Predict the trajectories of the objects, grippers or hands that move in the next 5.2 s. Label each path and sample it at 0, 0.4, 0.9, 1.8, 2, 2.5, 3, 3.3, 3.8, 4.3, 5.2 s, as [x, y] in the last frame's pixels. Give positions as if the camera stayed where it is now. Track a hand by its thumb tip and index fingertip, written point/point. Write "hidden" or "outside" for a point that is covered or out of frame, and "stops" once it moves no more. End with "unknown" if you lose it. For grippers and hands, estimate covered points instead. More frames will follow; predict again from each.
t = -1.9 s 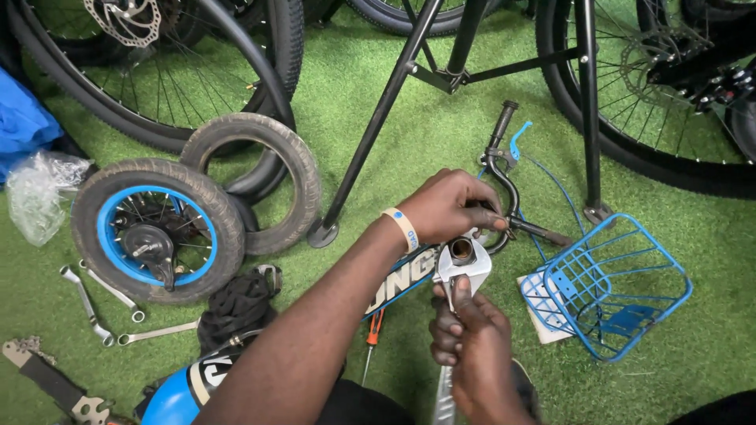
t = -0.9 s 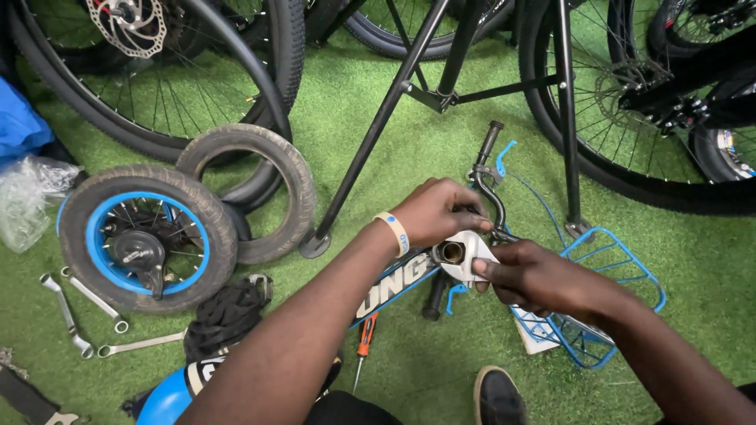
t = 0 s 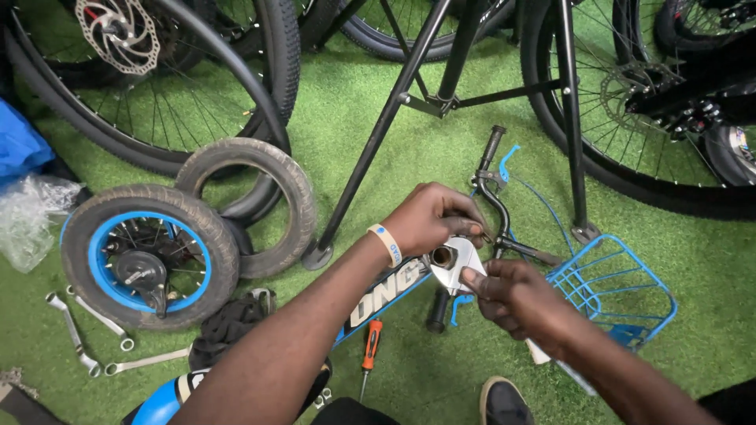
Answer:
silver adjustable wrench: [491, 297] [476, 298] [466, 297] [480, 305] [481, 303] [479, 310] [471, 308] [471, 305] [502, 324] [515, 344] [488, 272]
blue and black child's bike frame with fork: [380, 295] [373, 289] [371, 287] [371, 284] [369, 283] [370, 286] [369, 288] [371, 288] [373, 293] [361, 284] [299, 309]
small dark bolt: [486, 236] [477, 229] [474, 228] [469, 216] [468, 215] [455, 206] [455, 208] [457, 208] [459, 207] [452, 199] hidden
left hand: [483, 230]/[485, 233] [474, 224]/[479, 226] [471, 222]/[474, 223] [466, 214]/[467, 211] [464, 211]/[466, 210] [475, 225]/[474, 217] [475, 224]/[467, 222] [471, 222]/[467, 221] [475, 219]/[466, 220] [459, 199]/[449, 206] [374, 282]/[346, 249]
right hand: [462, 273]/[474, 286] [452, 268]/[472, 279] [447, 266]/[466, 284] [446, 261]/[457, 275] [446, 258]/[450, 282] [444, 261]/[449, 289] [445, 266]/[460, 281] [445, 268]/[463, 277] [445, 264]/[471, 284] [477, 284]/[486, 308] [445, 242]/[439, 197]

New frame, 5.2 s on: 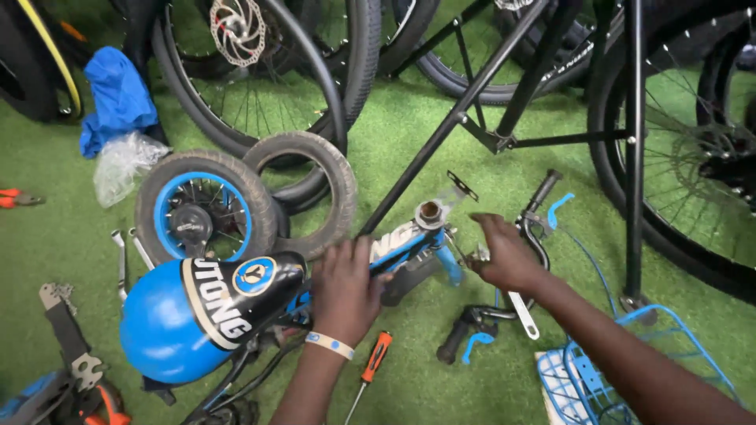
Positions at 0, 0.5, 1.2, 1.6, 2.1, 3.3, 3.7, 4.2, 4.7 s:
blue and black child's bike frame with fork: [310, 283] [297, 308] [271, 318] [236, 349] [252, 342] [301, 323] [289, 331] [261, 352] [242, 354]
left hand: [387, 278]/[368, 237] [386, 285]/[364, 275] [369, 300]/[346, 289] [361, 328]/[329, 311] [367, 323]/[336, 301] [390, 297]/[373, 283] [385, 303]/[368, 291] [386, 300]/[348, 294] [378, 335]/[343, 321]
right hand: [468, 263]/[471, 218] [412, 272]/[440, 250] [427, 296]/[426, 245] [454, 306]/[413, 261] [425, 311]/[429, 267] [426, 289]/[446, 252] [427, 296]/[437, 260] [426, 267]/[441, 220] [418, 301]/[431, 254]

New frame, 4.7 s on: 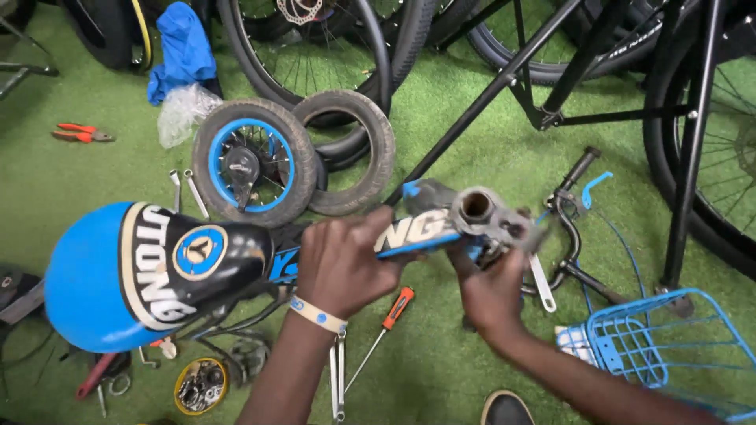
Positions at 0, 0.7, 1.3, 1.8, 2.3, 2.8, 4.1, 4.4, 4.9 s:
blue and black child's bike frame with fork: [289, 262] [288, 267] [303, 264] [289, 267] [295, 276] [305, 268] [298, 276] [305, 270] [313, 272]
left hand: [414, 256]/[384, 237] [415, 263]/[388, 230] [398, 257]/[391, 235] [415, 252]/[392, 231] [403, 270]/[389, 246] [403, 258]/[387, 233] [401, 250]/[373, 238] [411, 251]/[385, 233] [414, 254]/[392, 240]
right hand: [451, 246]/[469, 202] [471, 279]/[441, 230] [448, 267]/[451, 228] [439, 242]/[459, 206] [452, 284]/[442, 241] [440, 266]/[429, 230] [431, 250]/[438, 215] [447, 259]/[433, 216] [441, 262]/[450, 227]

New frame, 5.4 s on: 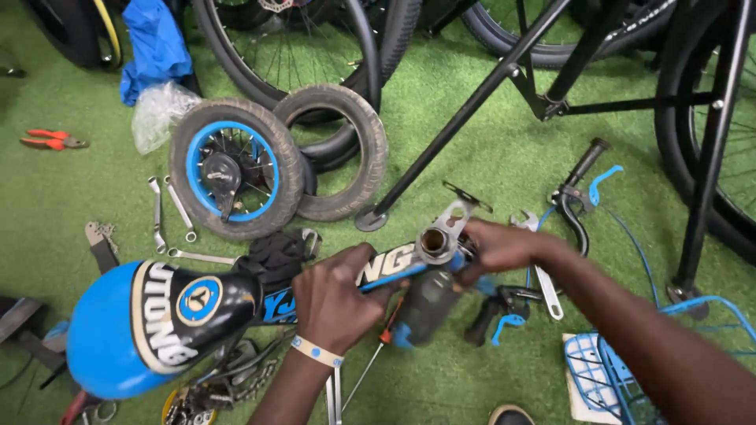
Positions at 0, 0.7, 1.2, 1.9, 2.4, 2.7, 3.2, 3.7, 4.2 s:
blue and black child's bike frame with fork: [281, 303] [268, 292] [235, 328] [236, 327] [253, 312] [272, 290] [261, 300] [266, 302] [272, 301]
left hand: [400, 285]/[372, 267] [383, 283]/[367, 263] [372, 296]/[349, 268] [384, 316]/[354, 274] [383, 288]/[363, 254] [385, 267]/[368, 234] [371, 265]/[350, 244] [382, 265]/[358, 240] [394, 250]/[374, 221]
right hand: [458, 289]/[434, 244] [423, 285]/[437, 245] [444, 272]/[425, 247] [447, 317]/[414, 259] [428, 284]/[432, 245] [422, 248]/[430, 212] [407, 265]/[397, 222] [581, 242]/[604, 231] [572, 254]/[594, 241]

